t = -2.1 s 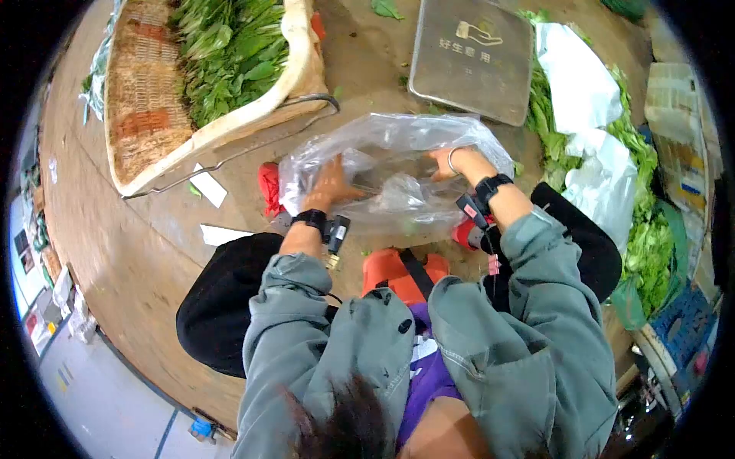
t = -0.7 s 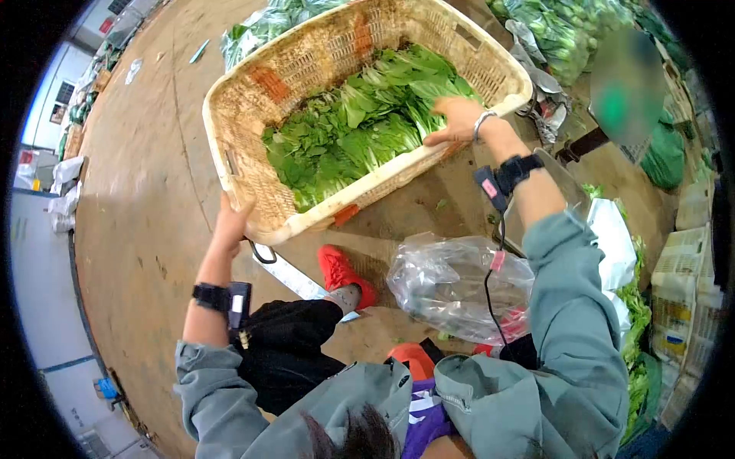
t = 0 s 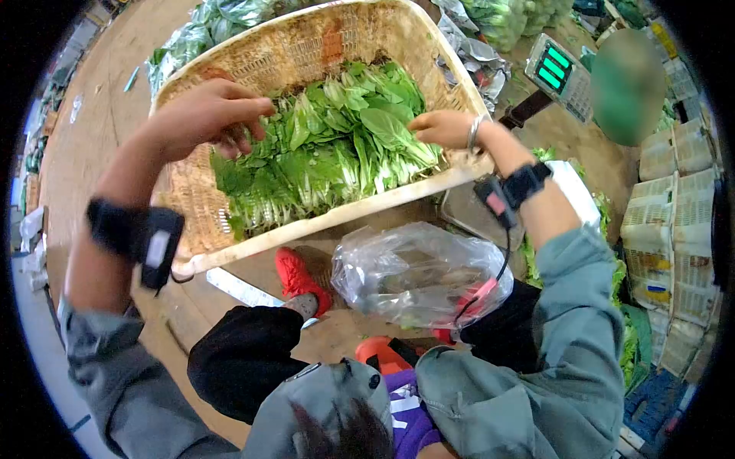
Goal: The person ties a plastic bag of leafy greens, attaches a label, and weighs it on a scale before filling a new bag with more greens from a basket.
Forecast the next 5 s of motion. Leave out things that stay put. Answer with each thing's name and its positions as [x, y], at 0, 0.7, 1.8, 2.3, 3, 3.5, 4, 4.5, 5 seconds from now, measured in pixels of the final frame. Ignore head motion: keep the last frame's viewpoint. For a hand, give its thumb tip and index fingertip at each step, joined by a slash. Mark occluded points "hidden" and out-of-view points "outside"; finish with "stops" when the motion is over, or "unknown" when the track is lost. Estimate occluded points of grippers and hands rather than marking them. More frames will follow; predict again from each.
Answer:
bunch of leafy greens: [385, 138] [392, 147] [382, 138] [385, 141] [384, 148] [370, 134] [377, 131] [320, 93] [481, 313]
left hand: [265, 99]/[267, 114] [380, 166]/[366, 186] [355, 119]/[369, 125] [367, 127]/[378, 146] [362, 139]/[376, 153] [330, 108]/[353, 131] [354, 117]/[353, 139] [216, 129]/[235, 167] [495, 303]/[472, 290]
right hand: [415, 135]/[406, 125] [406, 135]/[428, 138] [409, 122]/[420, 133] [398, 127]/[419, 132] [403, 126]/[427, 131] [403, 114]/[411, 140] [380, 120]/[400, 141] [353, 98]/[416, 98] [486, 349]/[490, 341]

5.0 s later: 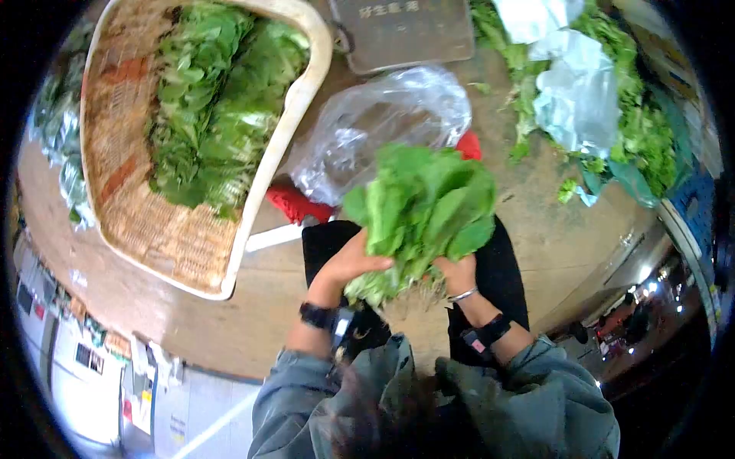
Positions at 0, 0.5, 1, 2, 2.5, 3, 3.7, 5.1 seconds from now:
clear plastic bag: [379, 126] [379, 126] [379, 126] [370, 127] [366, 132] [369, 140] [391, 139] [298, 87]
bunch of leafy greens: [419, 218] [383, 133] [373, 141] [391, 141] [363, 140] [377, 155] [371, 141] [264, 173]
left hand: [402, 252]/[397, 209] [365, 138]/[355, 119] [342, 144]/[322, 113] [365, 123]/[340, 115] [301, 164]/[288, 161] [293, 181]/[289, 180] [400, 147]/[400, 127] [132, 134]/[145, 127]
right hand: [436, 249]/[443, 231] [365, 179]/[374, 162] [398, 191]/[402, 177] [469, 84]/[470, 79] [357, 149]/[344, 131] [371, 172]/[347, 145] [461, 117]/[448, 108] [186, 58]/[204, 68]

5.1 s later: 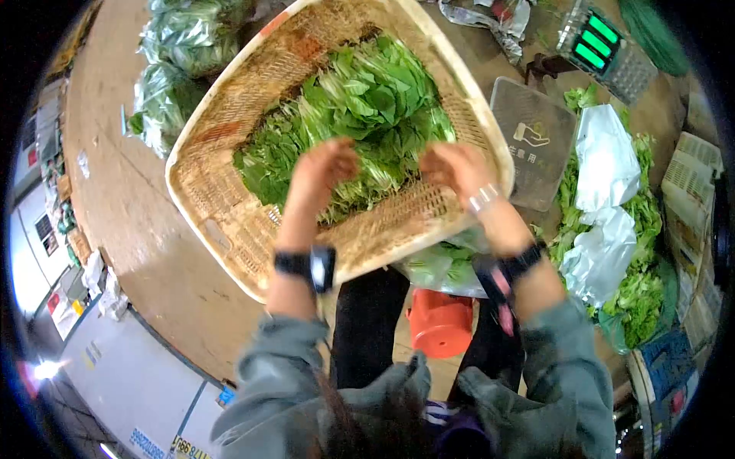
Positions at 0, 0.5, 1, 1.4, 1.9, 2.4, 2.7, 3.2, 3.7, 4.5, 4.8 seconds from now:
bunch of leafy greens: [367, 92] [383, 86] [374, 79] [369, 79] [324, 93] [348, 92] [326, 111] [328, 109] [281, 130] [502, 294] [504, 248]
left hand: [319, 128]/[330, 130] [345, 93]/[334, 85] [359, 53]/[342, 65] [375, 66]/[344, 72] [296, 97]/[311, 98] [332, 77]/[327, 90] [292, 99]/[315, 101] [291, 96]/[312, 106] [233, 157]/[242, 151] [506, 281]/[502, 261] [503, 251]/[504, 230]
right hand: [431, 123]/[424, 136] [413, 78]/[426, 89] [371, 112]/[370, 97] [398, 61]/[410, 57] [346, 72]/[363, 81] [372, 78]/[400, 70] [321, 79]/[358, 72] [313, 91]/[353, 76] [259, 157]/[299, 111] [492, 291]/[496, 283] [496, 255]/[496, 249]

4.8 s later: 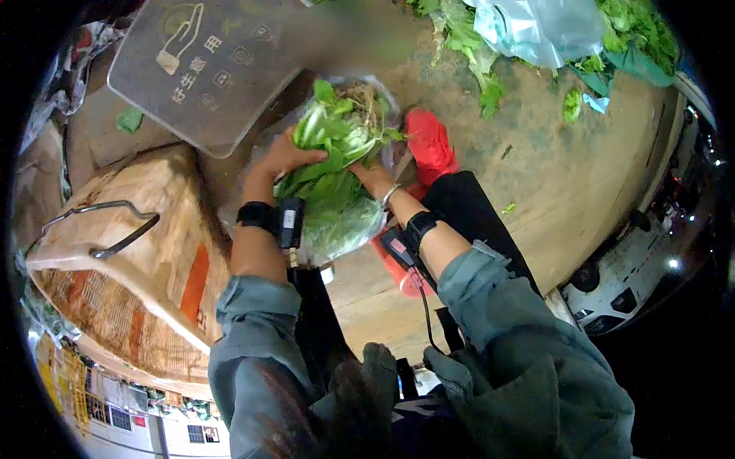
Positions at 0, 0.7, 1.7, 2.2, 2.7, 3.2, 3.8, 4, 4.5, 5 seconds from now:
clear plastic bag: [322, 189] [315, 182] [188, 309] [291, 237] [293, 233] [263, 225] [303, 234] stops
bunch of leafy greens: [335, 149] [328, 173] [329, 192] [292, 203] [292, 203] [292, 203] [292, 203] [292, 203] [292, 203] hidden
left hand: [332, 157]/[320, 122] [352, 183]/[326, 127] [372, 197]/[367, 172] [348, 277]/[341, 267] [284, 308]/[242, 271] [233, 266]/[193, 262] [164, 320]/[169, 315] [202, 295]/[207, 297] [203, 242]/[207, 229] [192, 255]/[204, 238]
right hand: [346, 160]/[353, 141] [369, 82]/[382, 82] [389, 339]/[364, 278] [395, 192]/[384, 168] [489, 161]/[480, 137] [315, 218]/[270, 201] [119, 354]/[125, 340] [155, 250]/[156, 239] [170, 235]/[174, 217] [185, 264]/[190, 246]

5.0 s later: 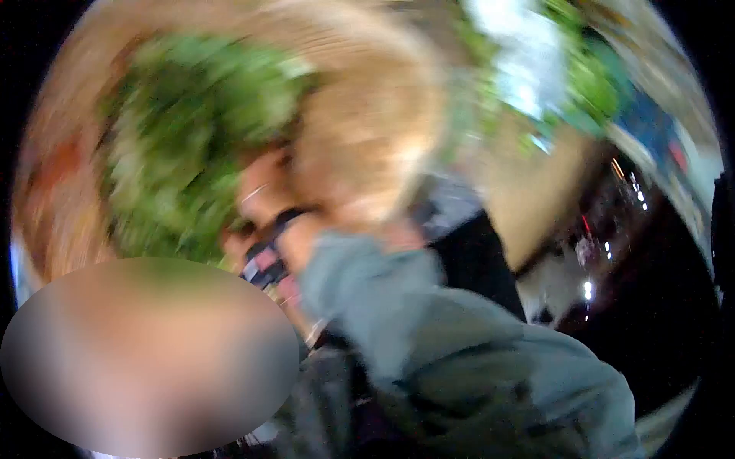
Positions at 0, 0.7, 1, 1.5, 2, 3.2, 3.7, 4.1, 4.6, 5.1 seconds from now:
bunch of leafy greens: hidden [157, 201] [157, 201] [173, 154] [179, 146] [144, 184] [175, 204] [179, 216] [184, 223] [174, 296]
left hand: [311, 150]/[331, 141] [280, 168]/[288, 169] [190, 197]/[202, 199] [175, 144]/[167, 153] [164, 120]/[162, 122] [172, 184]/[151, 176] [193, 179]/[198, 175] [177, 218]/[182, 210] [176, 235]/[189, 221] [202, 318]/[209, 298]
right hand: [287, 156]/[301, 141] [303, 147]/[326, 118] [229, 123]/[258, 107] [179, 103]/[169, 70] [162, 118]/[170, 88] [172, 169]/[145, 122] [149, 215]/[145, 165] [159, 147]/[161, 125] [173, 142]/[162, 132] [144, 288]/[134, 236]

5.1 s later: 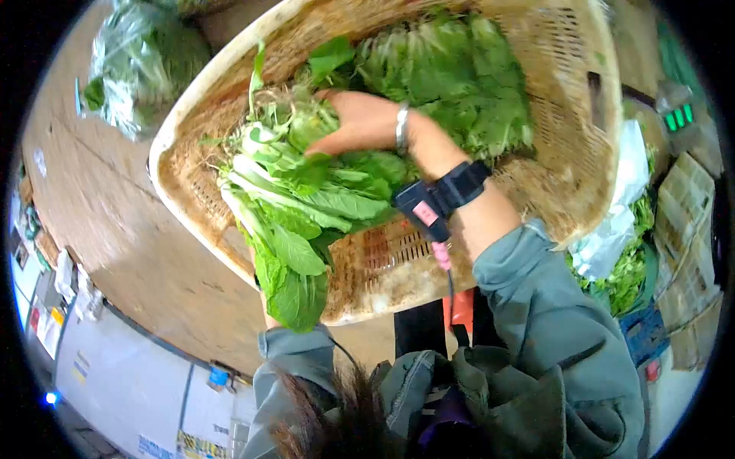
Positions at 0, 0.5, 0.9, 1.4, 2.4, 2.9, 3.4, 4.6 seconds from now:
clear plastic bag: hidden [571, 265] [571, 265] [571, 265] [557, 257] [551, 254] [557, 263] [554, 265]
bunch of leafy greens: [299, 195] [429, 346] [564, 322] [496, 252] [501, 225] [502, 227] [500, 226] [513, 236]
left hand: [253, 246]/[271, 232] [365, 355]/[380, 345] [543, 305]/[542, 300] [486, 254]/[488, 249] [477, 232]/[489, 231] [480, 230]/[486, 227] [487, 239]/[485, 233] [488, 273]/[475, 272]
right hand: [312, 156]/[317, 106] [529, 386]/[516, 319] [592, 302]/[585, 282] [511, 208]/[512, 191] [544, 248]/[543, 245] [555, 281]/[553, 276] [550, 294]/[550, 281] [501, 256]/[491, 248]

